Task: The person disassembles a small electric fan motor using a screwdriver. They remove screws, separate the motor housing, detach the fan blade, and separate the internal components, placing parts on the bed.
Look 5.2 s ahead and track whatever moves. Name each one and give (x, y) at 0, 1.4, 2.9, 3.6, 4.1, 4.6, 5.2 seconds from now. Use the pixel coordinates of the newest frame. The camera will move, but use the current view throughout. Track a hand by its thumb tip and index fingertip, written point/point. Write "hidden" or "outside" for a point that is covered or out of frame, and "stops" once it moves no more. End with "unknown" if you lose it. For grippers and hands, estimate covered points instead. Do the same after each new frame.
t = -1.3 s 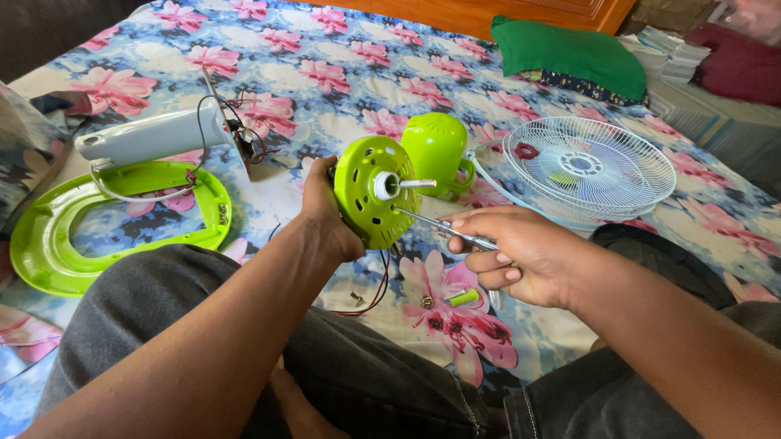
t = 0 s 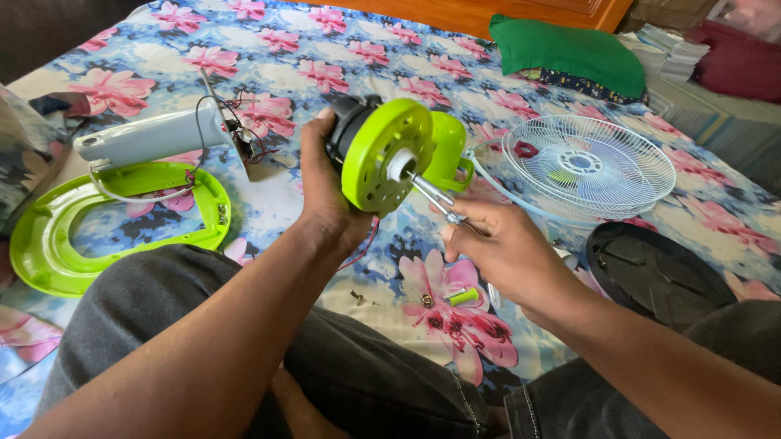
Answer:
round green perforated motor cover plate: (388, 159) (341, 117) (379, 148) (376, 148) (396, 160) (409, 168) (416, 178)
black fan motor with shaft and wires: (347, 129) (304, 44) (345, 97) (387, 163) (365, 116) (382, 123) (389, 130)
clear-handled screwdriver: (456, 218) (444, 255) (461, 244) (459, 231) (471, 252) (464, 266) (469, 288)
left hand: (324, 111)/(380, 111) (250, 58)/(343, 73) (311, 103)/(387, 101) (316, 118)/(381, 101) (330, 108)/(398, 112) (348, 109)/(410, 112) (359, 118)/(422, 123)
right hand: (442, 226)/(425, 220) (440, 225)/(406, 238) (449, 221)/(439, 232) (459, 206)/(425, 214) (465, 218)/(427, 248) (452, 232)/(425, 253) (450, 232)/(436, 249)

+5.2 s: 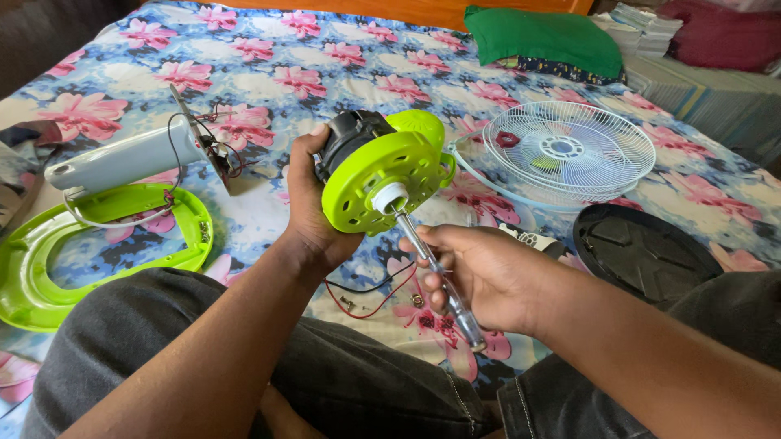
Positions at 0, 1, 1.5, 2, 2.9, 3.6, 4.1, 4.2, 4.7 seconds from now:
round green perforated motor cover plate: (383, 183) (394, 195) (331, 164) (346, 176) (447, 135) (453, 184) (445, 199) stops
black fan motor with shaft and wires: (351, 137) (346, 158) (318, 196) (317, 196) (339, 182) (336, 171) (338, 167) stops
clear-handled screwdriver: (447, 289) (441, 319) (470, 280) (457, 252) (476, 235) (487, 249) (481, 255) stops
left hand: (318, 127)/(385, 127) (318, 150)/(384, 144) (273, 162)/(323, 123) (286, 165)/(335, 140) (293, 178)/(350, 182) (306, 181)/(352, 166) (293, 163)/(341, 166) (293, 161)/(340, 168) (295, 177)/(351, 166)
right hand: (423, 234)/(411, 253) (422, 229)/(416, 247) (438, 228)/(440, 238) (418, 188)/(420, 177) (480, 148)/(466, 155) (493, 185)/(478, 199) (483, 194)/(471, 206) stops

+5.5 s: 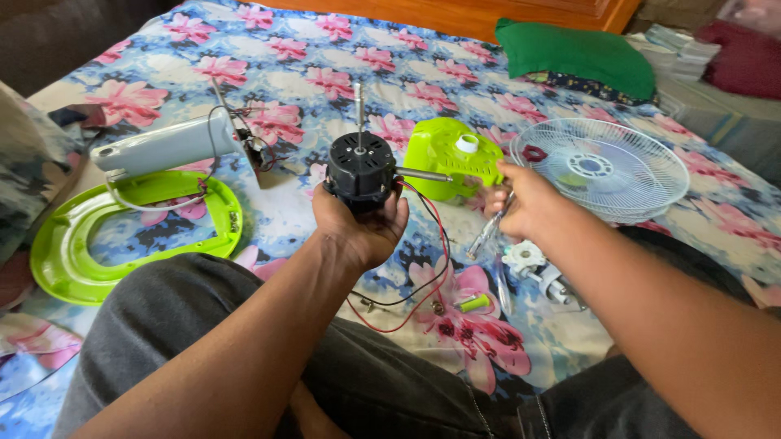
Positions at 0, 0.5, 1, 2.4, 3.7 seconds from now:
round green perforated motor cover plate: (467, 156) (380, 177) (361, 178) stops
black fan motor with shaft and wires: (361, 169) (247, 116) (312, 116) (434, 179) (420, 188)
clear-handled screwdriver: (491, 226) (426, 228) (456, 249) (520, 253) (471, 208)
left hand: (327, 184)/(381, 173) (199, 127)/(271, 123) (272, 93)/(309, 135) (451, 171)/(463, 194) (394, 155)/(425, 171)
right hand: (499, 163)/(494, 173) (413, 167)/(415, 175) (439, 201)/(439, 208) (493, 191)/(477, 207) (483, 217)/(464, 211)

